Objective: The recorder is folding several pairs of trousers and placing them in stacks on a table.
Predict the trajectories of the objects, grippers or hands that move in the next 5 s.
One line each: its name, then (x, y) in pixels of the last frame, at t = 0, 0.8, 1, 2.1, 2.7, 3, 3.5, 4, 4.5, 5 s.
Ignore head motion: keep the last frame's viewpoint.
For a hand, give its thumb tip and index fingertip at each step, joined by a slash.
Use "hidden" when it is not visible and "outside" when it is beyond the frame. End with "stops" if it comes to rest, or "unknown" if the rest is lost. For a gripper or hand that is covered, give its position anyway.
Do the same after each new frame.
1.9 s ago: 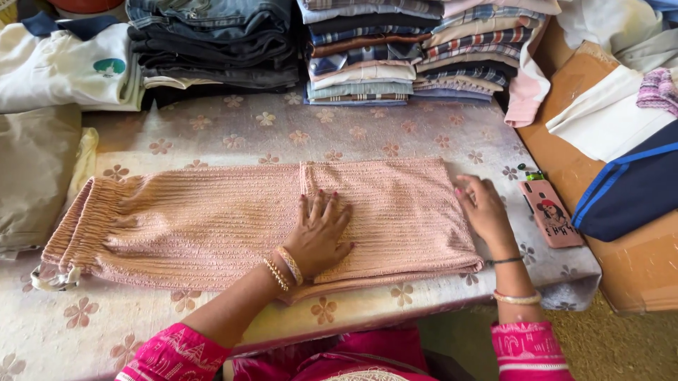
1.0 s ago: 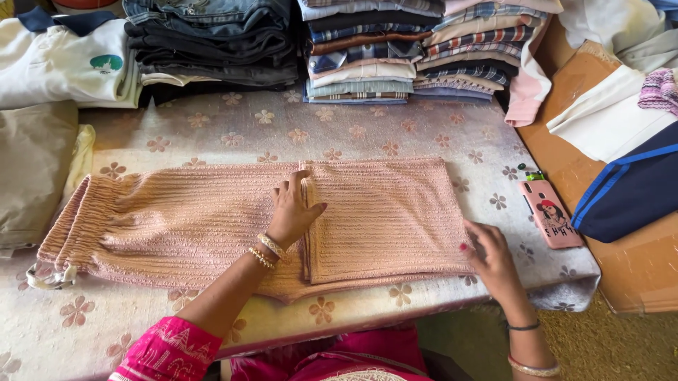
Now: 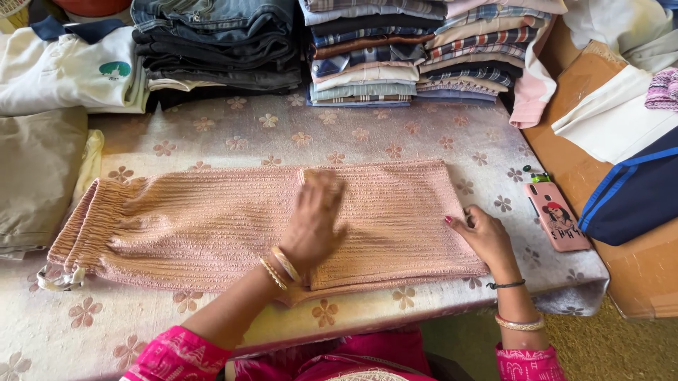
pink ribbed drawstring trousers: (272, 225) (356, 221) (370, 218) (317, 234) (306, 233) (303, 234) (302, 233) (307, 231) (302, 232) (299, 230)
left hand: (333, 221)/(335, 177) (393, 255)/(385, 209) (397, 273)/(395, 234) (278, 205)/(258, 167) (241, 239)/(234, 199) (260, 216)/(258, 170) (233, 168)/(231, 153) (311, 215)/(296, 175) (246, 203)/(225, 175) (230, 212)/(230, 185)
right hand: (447, 221)/(460, 216) (548, 184)/(546, 175) (548, 197)/(543, 189) (324, 216)/(301, 187) (367, 179)/(363, 162) (360, 161)/(365, 163) (357, 161)/(369, 157) (343, 178)/(342, 149) (359, 158)/(364, 148) (360, 162)/(365, 148)

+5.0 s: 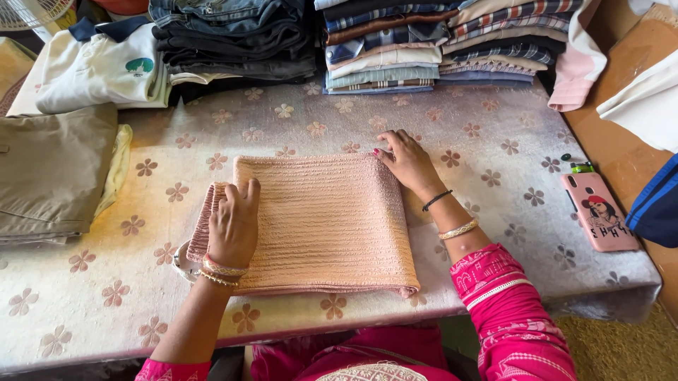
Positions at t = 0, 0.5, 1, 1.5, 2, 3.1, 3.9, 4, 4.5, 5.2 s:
pink ribbed drawstring trousers: (312, 224) (309, 225) (310, 226) (311, 224) (311, 223) (385, 213) (313, 245) (316, 243) (357, 200) (359, 212)
left hand: (245, 206)/(245, 180) (235, 201)/(240, 185) (306, 232)/(296, 193) (308, 237)/(291, 193) (310, 236)/(291, 194) (371, 288)/(368, 250) (309, 216)/(342, 210) (304, 217)/(338, 212) (289, 212)/(323, 214) (295, 234)/(285, 201)
right hand: (376, 156)/(382, 140) (376, 157)/(386, 140) (370, 162)/(383, 132) (378, 173)/(385, 152) (365, 196)/(385, 148) (452, 192)/(447, 161) outside/(341, 379) outside/(345, 373) (347, 276)/(328, 259) (416, 209)/(408, 180)

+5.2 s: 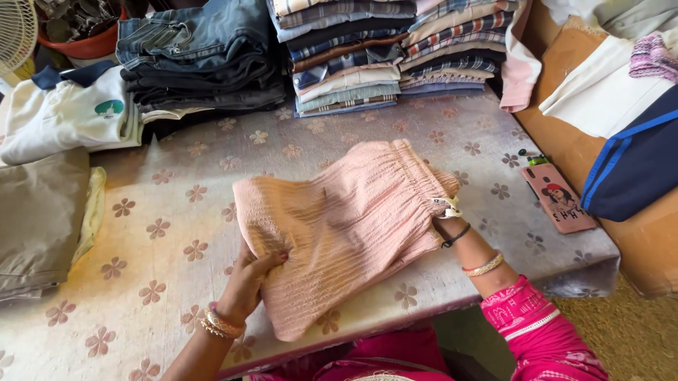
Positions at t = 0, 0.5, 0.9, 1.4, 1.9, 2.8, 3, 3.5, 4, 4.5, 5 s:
pink ribbed drawstring trousers: (339, 228) (345, 234) (331, 229) (326, 232) (320, 229) (320, 238) (318, 237) (320, 243) (324, 245) (324, 238) (324, 239)
left hand: (278, 257)/(266, 226) (281, 249)/(249, 206) (342, 297)/(335, 253) (395, 301)/(390, 271) (359, 251)/(334, 217) (331, 281)/(316, 262) (329, 293)/(316, 273) (322, 313)/(308, 294) (335, 270)/(327, 234) (343, 275)/(340, 232) (345, 274)/(339, 231)
right hand: (392, 218)/(382, 191) (443, 215)/(434, 181) (436, 225)/(420, 189) (393, 163)/(387, 151) (390, 158)/(388, 150) (400, 221)/(392, 196) (398, 227)/(384, 199) (410, 223)/(400, 210) (396, 188)/(396, 172) (399, 190)/(396, 167) (472, 206)/(459, 190)

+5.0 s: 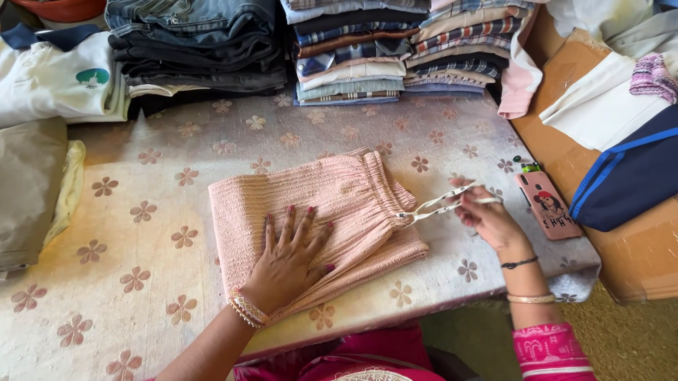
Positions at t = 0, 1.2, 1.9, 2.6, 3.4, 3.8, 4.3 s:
left hand: (335, 265)/(332, 221) (310, 288)/(308, 244) (299, 213)/(284, 178) (263, 200)/(234, 173) (254, 208)/(225, 180) (226, 204)/(187, 185) (250, 193)/(235, 170)
right hand: (463, 204)/(451, 188) (388, 213)/(382, 203) (337, 200)/(338, 166) (342, 192)/(341, 167) (360, 172)/(367, 142) (368, 164)/(377, 141) (365, 219)/(365, 223)

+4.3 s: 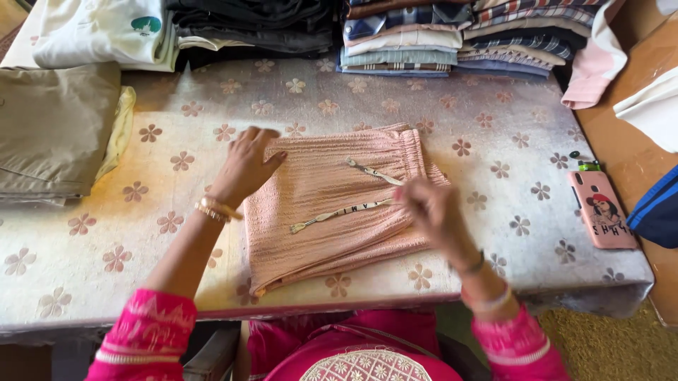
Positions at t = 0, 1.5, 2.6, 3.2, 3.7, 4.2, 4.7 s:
pink ribbed drawstring trousers: (339, 206) (350, 208) (363, 171) (361, 171) (365, 171) (369, 171) (361, 174)
left hand: (284, 155)/(272, 130) (305, 157)/(310, 135) (299, 199)/(308, 192) (366, 190)/(354, 143) (351, 187)/(333, 143) (352, 188)/(333, 146) (378, 111)/(369, 114)
right hand: (400, 196)/(398, 200) (395, 254)/(404, 217) (429, 210)/(424, 205) (387, 191)/(395, 148) (399, 224)/(383, 211) (474, 95)/(459, 104) (464, 89)/(453, 98)

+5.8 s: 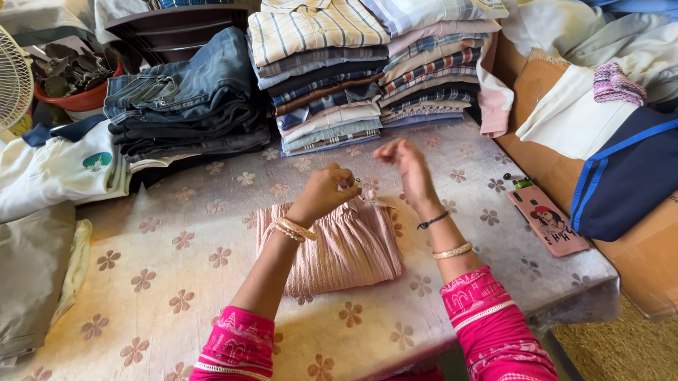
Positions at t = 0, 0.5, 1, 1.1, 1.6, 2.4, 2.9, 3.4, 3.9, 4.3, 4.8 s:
left hand: (361, 190)/(354, 191) (351, 174)/(345, 177) (346, 169)/(341, 160) (343, 166)/(340, 157) (350, 171)/(348, 166) (354, 190)/(350, 189) (351, 185)/(349, 187) (346, 185)/(343, 191) (346, 185)/(345, 187) (315, 164)/(307, 163) (278, 222)/(255, 218)
right hand: (411, 142)/(393, 151) (368, 170)/(365, 179) (352, 185)/(349, 188) (354, 180)/(354, 184) (352, 187)/(352, 189) (354, 197)/(358, 190) (357, 196)/(355, 180) (361, 207)/(361, 202) (368, 232)/(364, 229) (375, 175)/(376, 176) (358, 193)/(368, 180)

